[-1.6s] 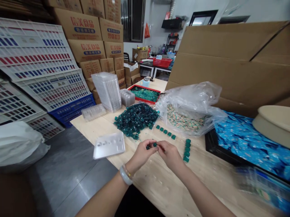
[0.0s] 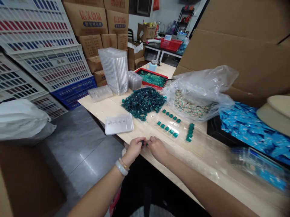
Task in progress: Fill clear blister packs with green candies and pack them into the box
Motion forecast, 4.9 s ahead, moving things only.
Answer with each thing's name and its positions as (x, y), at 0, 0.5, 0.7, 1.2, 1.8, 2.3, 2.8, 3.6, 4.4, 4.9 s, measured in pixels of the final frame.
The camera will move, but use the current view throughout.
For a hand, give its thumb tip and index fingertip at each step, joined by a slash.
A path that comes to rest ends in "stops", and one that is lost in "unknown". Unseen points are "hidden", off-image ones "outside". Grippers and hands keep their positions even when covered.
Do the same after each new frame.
green square candy: (145, 143) (147, 145) (148, 145) (150, 147) (151, 146) (151, 146) (151, 146) (151, 146) (151, 146) hidden
green square candy: hidden (155, 143) (156, 145) (154, 150) stops
green square candy: hidden hidden hidden hidden hidden hidden (149, 105) (161, 115) (178, 120) (167, 131)
left hand: (142, 145)/(147, 140) (159, 144)/(160, 141) (160, 147)/(163, 142) (150, 149)/(153, 148) (151, 150)/(156, 146) (142, 106)/(143, 107) (147, 105)/(149, 104) (160, 115)/(161, 114) (175, 121)/(177, 118) (167, 131)/(167, 130)
right hand: (148, 146)/(146, 146) (158, 146)/(153, 140) (160, 146)/(155, 141) (154, 151)/(155, 151) (155, 150)/(153, 147) (149, 108)/(147, 106) (151, 104)/(151, 105) (164, 114)/(160, 113) (180, 122)/(178, 125) (169, 132)/(165, 127)

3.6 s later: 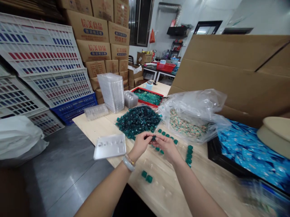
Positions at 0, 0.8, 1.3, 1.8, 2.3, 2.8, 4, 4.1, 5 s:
green square candy: (153, 138) (172, 145) (160, 158) (160, 182) (158, 183) (158, 185) (166, 181) (166, 181) (156, 183)
left hand: (153, 137)/(155, 136) (169, 145)/(170, 141) (160, 157)/(161, 155) (149, 172)/(153, 170) (147, 176)/(151, 176) (148, 177)/(152, 178) (155, 182)/(158, 179) (163, 183)/(164, 185) (147, 178)/(151, 176)
right hand: (155, 138)/(152, 136) (174, 147)/(172, 150) (162, 158)/(158, 152) (160, 184)/(158, 185) (159, 188)/(157, 180) (157, 189)/(155, 180) (175, 160)/(176, 165) (173, 149)/(176, 155) (161, 188)/(157, 187)

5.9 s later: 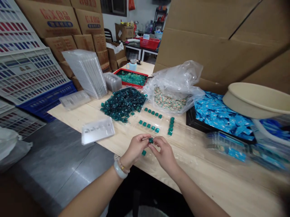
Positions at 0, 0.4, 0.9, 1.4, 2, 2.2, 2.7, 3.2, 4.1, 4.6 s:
green square candy: (151, 140) (157, 146) (153, 153) (148, 156) stops
green square candy: hidden hidden hidden hidden hidden hidden (126, 115) (139, 123) hidden hidden
clear blister tray for green candies: (148, 157) (148, 157) (148, 157) (148, 157) (148, 157) (148, 157) (148, 157) (148, 157) (148, 157) (140, 160)
left hand: (152, 139)/(152, 136) (159, 149)/(159, 148) (155, 151)/(155, 156) (142, 155)/(142, 153) (120, 118)/(121, 120) (121, 119)/(122, 120) (124, 116)/(126, 113) (143, 127)/(141, 125) (146, 154)/(147, 150) (133, 160)/(144, 156)
right hand: (152, 144)/(151, 143) (159, 148)/(158, 149) (156, 156)/(155, 155) (148, 157)/(147, 154) (127, 115)/(125, 115) (128, 116)/(125, 114) (127, 115)/(127, 115) (140, 122)/(143, 124) (153, 158)/(152, 154) (153, 171)/(150, 156)

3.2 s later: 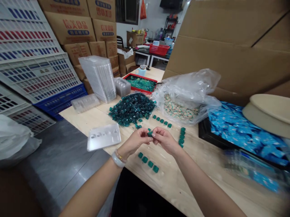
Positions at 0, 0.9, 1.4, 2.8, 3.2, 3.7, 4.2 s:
clear blister tray for green candies: (150, 166) (150, 166) (146, 172) outside outside outside outside
clear pack with blue sachets and pen: (256, 171) (256, 171) (256, 171) hidden outside outside outside
left hand: (154, 140)/(152, 136) (155, 169)/(156, 164) (141, 175)/(153, 172) unknown
right hand: (152, 134)/(154, 136) (162, 174)/(161, 169) (163, 191)/(160, 172) outside outside outside unknown

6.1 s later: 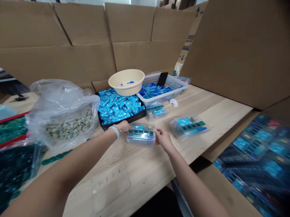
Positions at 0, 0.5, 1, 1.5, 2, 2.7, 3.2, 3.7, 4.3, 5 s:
clear blister tray for green candies: (141, 132) (142, 129) (160, 163) (157, 166) stops
clear blister tray with five green candies: (43, 193) (43, 193) (43, 193) (43, 193) (43, 193) (56, 206) (139, 134) (139, 134) (155, 149) (141, 121)
clear pack with blue sachets and pen: (141, 134) (141, 129) (160, 160) (157, 164) stops
clear pack with blue sachets and pen: hidden hidden (140, 136) (140, 136) (140, 136) (140, 136) (140, 136) (140, 135) (157, 147) (142, 119)
empty clear blister tray: (111, 186) (111, 186) (112, 190) (113, 194) (100, 161) (112, 146) stops
right hand: (154, 131)/(154, 134) (154, 127)/(154, 125) (166, 148)/(164, 145) (127, 204)/(118, 191) (82, 183)/(78, 184) (68, 206)/(67, 203) (148, 130)/(151, 128) (148, 131)/(148, 129) (164, 136)/(162, 133) (150, 116)/(150, 112)

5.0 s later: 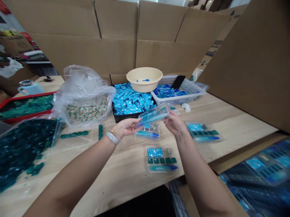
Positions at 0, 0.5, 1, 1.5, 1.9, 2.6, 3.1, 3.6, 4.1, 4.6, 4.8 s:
clear blister tray with five green candies: (154, 116) (156, 130) (157, 143) (159, 156) stops
clear blister tray with five green candies: (101, 133) (101, 133) (101, 133) (101, 133) (101, 133) (101, 133) (101, 133) (101, 133) (98, 136) (117, 141) (146, 127)
clear pack with blue sachets and pen: (154, 115) (156, 130) (159, 144) (161, 158) stops
empty clear blister tray: (120, 134) (120, 134) (120, 134) (120, 134) (120, 134) (124, 136) (132, 132) (149, 127) hidden hidden hidden
right hand: (165, 112)/(165, 108) (168, 116)/(168, 113) (163, 120)/(164, 119) (157, 124)/(155, 124) (155, 124)/(153, 125) (117, 124)/(115, 121) (139, 136)/(137, 133) (159, 124)/(161, 123) (111, 109)/(114, 106) (125, 132)/(127, 127) (149, 120)/(152, 121)

